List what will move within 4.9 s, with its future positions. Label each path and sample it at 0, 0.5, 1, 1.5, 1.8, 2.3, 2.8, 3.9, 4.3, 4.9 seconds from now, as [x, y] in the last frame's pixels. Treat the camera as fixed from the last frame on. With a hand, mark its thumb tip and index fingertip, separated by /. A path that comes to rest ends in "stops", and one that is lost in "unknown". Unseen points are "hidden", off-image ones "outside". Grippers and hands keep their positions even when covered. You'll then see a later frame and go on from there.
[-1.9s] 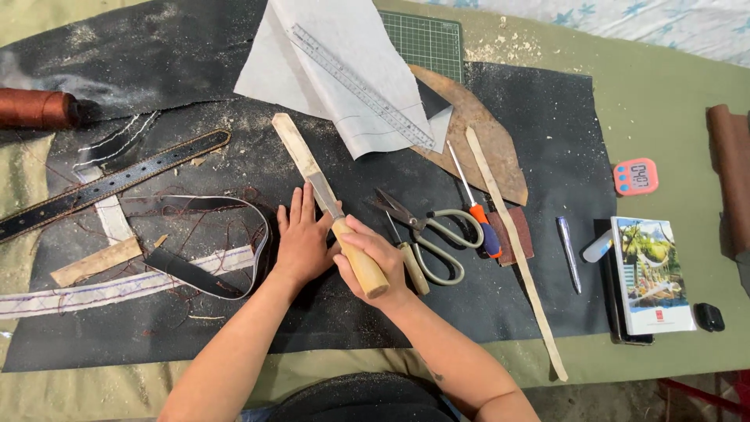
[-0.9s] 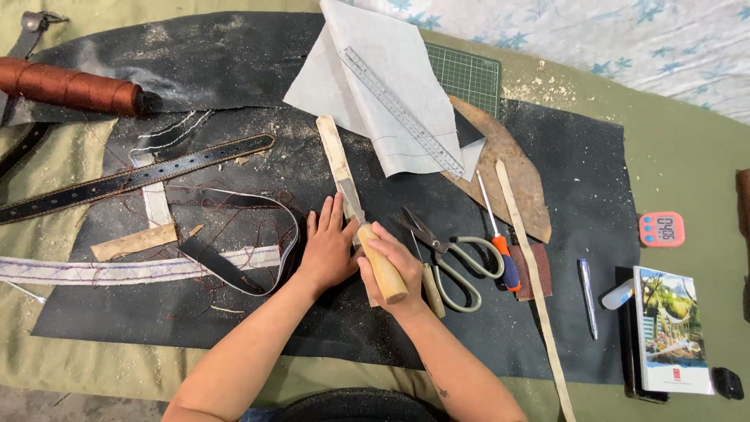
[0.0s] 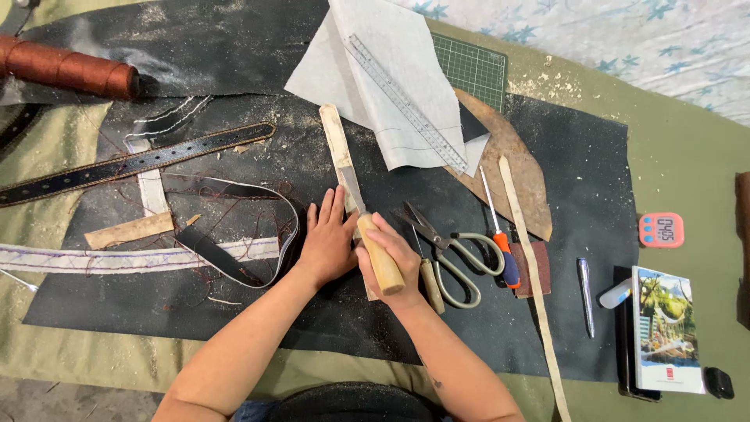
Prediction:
wooden-handled skiving knife: [369, 229] [373, 233] [378, 247] [379, 250] [376, 248] [376, 236] [376, 232] [374, 232] [381, 262] [385, 257]
right hand: [358, 249]/[365, 232] [363, 254]/[370, 237] [367, 269]/[374, 253] [369, 273]/[375, 257] [367, 272]/[374, 254] [366, 259]/[373, 243] [366, 255]/[375, 236] [366, 254]/[375, 236] [372, 289]/[380, 269] [377, 280]/[385, 265]

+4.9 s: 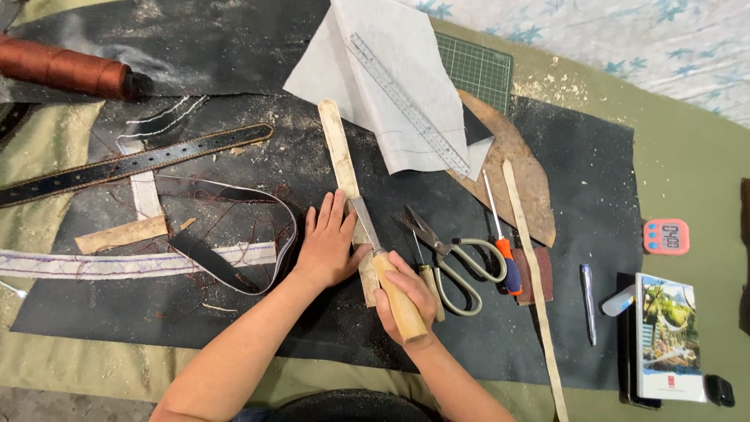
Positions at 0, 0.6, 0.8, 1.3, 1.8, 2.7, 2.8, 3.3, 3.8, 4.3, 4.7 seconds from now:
wooden-handled skiving knife: [384, 266] [382, 262] [375, 234] [373, 232] [385, 261] [366, 231] [364, 223] [363, 226] [361, 227] [368, 237] [414, 254]
left hand: [370, 250]/[354, 214] [369, 250]/[354, 213] [369, 249]/[357, 209] [368, 251]/[357, 209] [370, 251]/[356, 210] [367, 251]/[355, 213] [364, 253]/[354, 213] [363, 253]/[354, 213] [364, 253]/[355, 214] [365, 254]/[356, 212] [358, 239]/[353, 213]
right hand: [376, 289]/[385, 274] [376, 288]/[388, 274] [370, 260]/[380, 245] [366, 261]/[376, 241] [376, 289]/[387, 270] [359, 259]/[369, 240] [356, 250]/[365, 231] [355, 253]/[364, 234] [354, 255]/[363, 235] [362, 265]/[369, 246] [423, 269]/[427, 255]

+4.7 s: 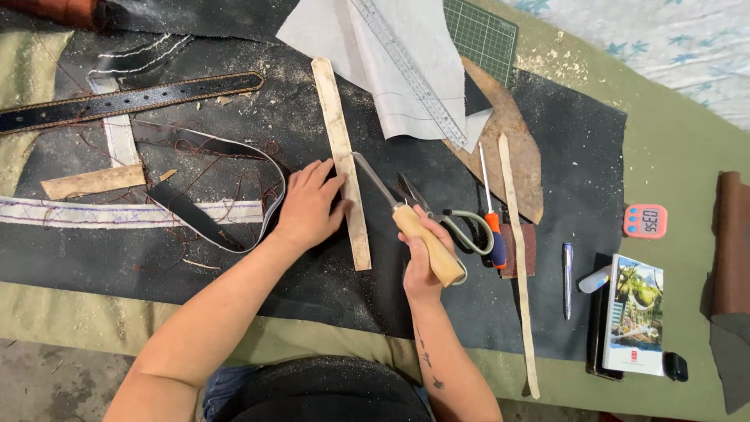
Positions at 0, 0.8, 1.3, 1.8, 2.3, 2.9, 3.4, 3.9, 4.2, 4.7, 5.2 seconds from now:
wooden-handled skiving knife: [407, 219] [441, 225] [462, 222] [464, 224] [412, 237] [374, 231] [376, 225] [376, 207] [383, 221] [380, 226] [379, 212]
wide pale strip with pointed end: [343, 163] [332, 167] [310, 141] [330, 192] [345, 188] [344, 177] [354, 185] stops
left hand: [349, 203]/[345, 176] [316, 165]/[328, 147] [294, 144]/[296, 134] [341, 179]/[343, 164] [357, 257]/[357, 224] [361, 239]/[352, 192] [364, 242]/[362, 203] stops
right hand: [416, 234]/[420, 221] [459, 240]/[454, 225] [484, 241]/[479, 225] [486, 242]/[482, 227] [417, 255]/[426, 239] [364, 256]/[377, 239] [368, 252]/[378, 236] [365, 233]/[379, 217] [373, 246]/[386, 229] [369, 253]/[383, 236] [370, 237]/[382, 217]

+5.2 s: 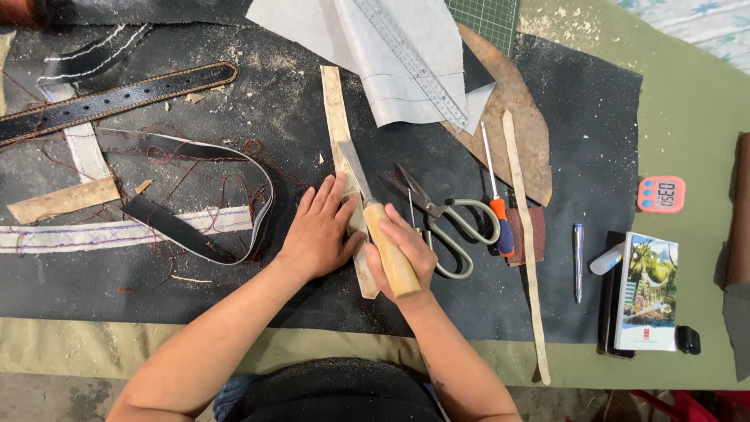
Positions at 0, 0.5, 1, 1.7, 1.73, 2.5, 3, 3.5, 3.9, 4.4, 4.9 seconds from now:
wooden-handled skiving knife: [376, 216] [369, 197] [366, 202] [370, 223] [369, 222] [368, 206] [375, 205] [384, 230] [378, 215] [371, 199] [369, 186]
right hand: [368, 244]/[379, 222] [358, 224]/[370, 202] [355, 229]/[367, 208] [361, 253]/[372, 230] [360, 252]/[371, 230] [358, 233]/[370, 211] [367, 229]/[376, 207] [375, 255]/[388, 235] [370, 239]/[383, 219] [364, 225]/[377, 203] [360, 214]/[372, 191]

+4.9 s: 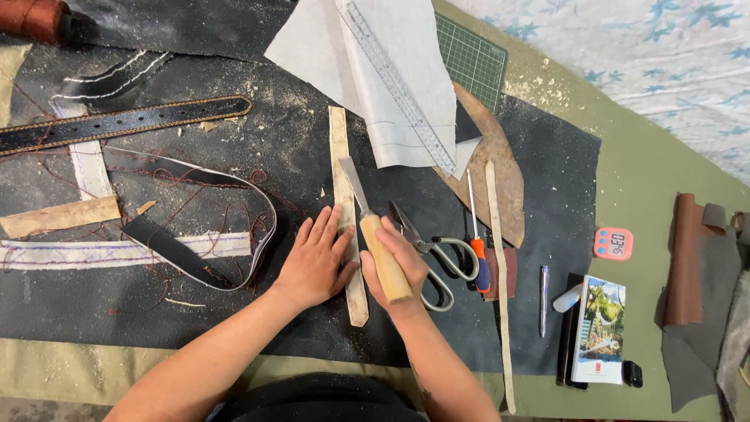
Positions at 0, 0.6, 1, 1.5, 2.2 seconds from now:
wooden-handled skiving knife: [373, 227] [374, 222] [370, 188] [375, 233] [368, 198]
right hand: [363, 253]/[375, 233] [363, 247]/[376, 226] [359, 207]/[374, 186] [364, 257]/[377, 236] [360, 220]/[371, 201]

